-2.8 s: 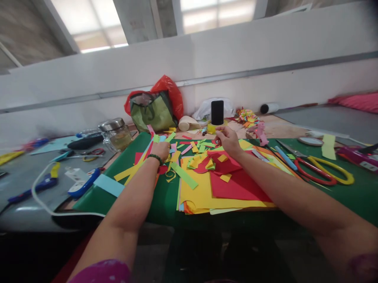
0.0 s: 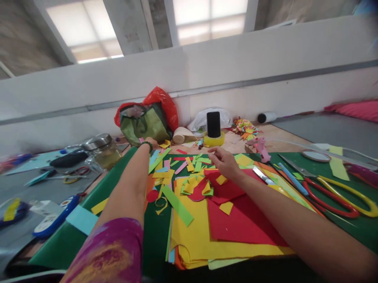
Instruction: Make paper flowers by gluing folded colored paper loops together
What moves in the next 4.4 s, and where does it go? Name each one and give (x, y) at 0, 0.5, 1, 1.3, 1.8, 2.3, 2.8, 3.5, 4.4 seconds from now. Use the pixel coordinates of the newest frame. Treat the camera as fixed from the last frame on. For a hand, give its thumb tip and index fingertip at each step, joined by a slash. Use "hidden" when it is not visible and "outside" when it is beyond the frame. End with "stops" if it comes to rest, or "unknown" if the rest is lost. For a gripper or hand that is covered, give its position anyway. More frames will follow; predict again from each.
pink paper strip: hidden hidden (151, 131) (195, 149) (202, 172) (196, 175) (197, 177) (200, 168) (200, 174)
right hand: (209, 154)/(208, 154) (210, 154)/(208, 153) (211, 152)/(208, 151) (204, 156)/(205, 149) (204, 154)/(207, 163) (199, 162)/(201, 165) (199, 170)/(202, 161) (201, 162)/(206, 154) (199, 167)/(202, 156)

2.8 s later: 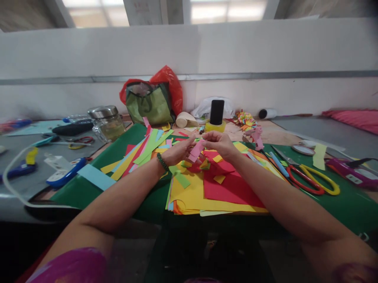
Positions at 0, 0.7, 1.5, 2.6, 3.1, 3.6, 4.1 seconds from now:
pink paper strip: (197, 151) (200, 145) (199, 149) (204, 142) (203, 144) (203, 146) (203, 147)
yellow utility knife: (265, 166) (265, 166) (265, 166) (265, 166) (265, 166) (265, 166) (278, 170)
left hand: (203, 137)/(203, 150) (198, 141)/(200, 148) (205, 150)/(200, 151) (204, 145)/(201, 148) (205, 147)/(201, 150) (206, 148)/(201, 151) (207, 150)/(201, 153)
right hand: (200, 144)/(202, 139) (202, 138)/(207, 133) (200, 142)/(203, 135) (267, 154)/(276, 165) (276, 162)/(282, 169) (302, 170)/(304, 163) (277, 175)/(279, 173)

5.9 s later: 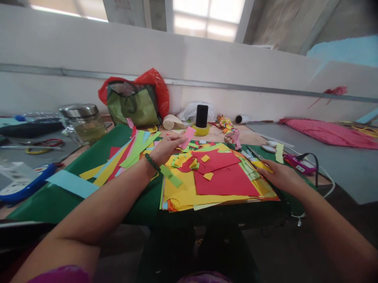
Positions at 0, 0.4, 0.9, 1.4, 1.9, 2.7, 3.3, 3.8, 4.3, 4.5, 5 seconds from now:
pink paper strip: (187, 138) (195, 143) (188, 139) (187, 137) (190, 147) (191, 145) (194, 148) stops
yellow utility knife: (260, 165) (249, 161) stops
left hand: (191, 139)/(183, 144) (198, 148)/(192, 150) (189, 138)/(183, 144) (183, 132)/(183, 138) (193, 145)/(188, 148) (193, 146)/(190, 142) (198, 149)/(195, 149) (198, 150)/(194, 151) (195, 150)/(191, 149) (197, 151)/(192, 151) (195, 151)/(195, 153)
right hand: (258, 167)/(260, 164) (240, 155)/(241, 154) (195, 140)/(197, 134) (197, 139)/(200, 139) (192, 150)/(194, 149) (191, 150)/(193, 153) (193, 148)/(197, 150) (192, 148)/(198, 150) (194, 148)/(195, 151) (193, 151)/(195, 153) (192, 153)/(195, 144)

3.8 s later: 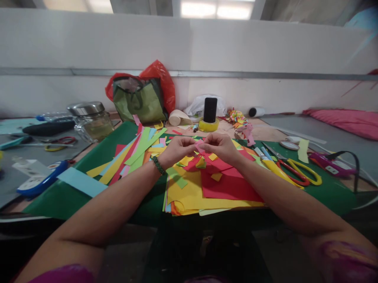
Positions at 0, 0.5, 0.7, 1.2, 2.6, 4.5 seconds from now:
pink paper strip: (200, 146) (199, 145) (200, 145) (199, 147) (199, 142) (207, 151)
left hand: (205, 148)/(200, 149) (201, 147)/(196, 147) (204, 149)/(198, 148) (201, 149)/(201, 151) (202, 145)/(197, 147) (208, 155)/(205, 155)
right hand: (198, 146)/(204, 148) (200, 146)/(201, 149) (198, 149)/(201, 150) (197, 151)/(202, 141) (199, 143)/(202, 133) unknown

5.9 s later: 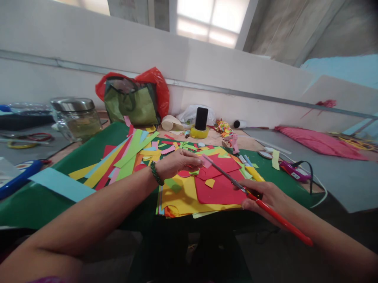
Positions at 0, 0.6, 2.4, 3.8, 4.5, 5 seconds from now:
pink paper strip: (206, 162) (205, 163) (194, 143) (204, 164) (202, 167) (202, 160)
red-handled scissors: (255, 199) (259, 197) (288, 185) (246, 199) (251, 197) (278, 182)
left hand: (205, 164)/(203, 165) (206, 165)/(203, 165) (197, 148)/(190, 148) (208, 166)/(204, 170) (209, 167)/(206, 171) (207, 160)/(205, 164)
right hand: (235, 200)/(234, 194) (239, 194)/(235, 187) (274, 181)/(272, 172) (230, 193)/(224, 182) (235, 193)/(230, 188) (272, 174)/(273, 175)

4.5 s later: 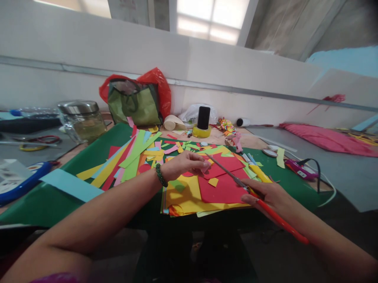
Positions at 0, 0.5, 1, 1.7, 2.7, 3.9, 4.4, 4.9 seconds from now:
pink paper strip: (206, 167) (205, 160) (206, 159) (206, 161) hidden (224, 191) stops
red-handled scissors: (255, 197) (283, 181) (283, 180) (282, 178) (282, 178) (282, 178) hidden hidden
pink hot glue gun: (234, 140) (234, 140) (234, 140) (234, 140) (234, 140) (268, 121) (265, 141) (259, 178)
left hand: (212, 166)/(209, 170) (210, 159)/(208, 164) (210, 159)/(207, 163) (210, 160)/(210, 163) (222, 195)/(232, 189) (216, 199)/(215, 202) (217, 193)/(215, 199) (218, 191)/(212, 200)
right hand: (239, 192)/(234, 187) (277, 173)/(278, 174) unknown

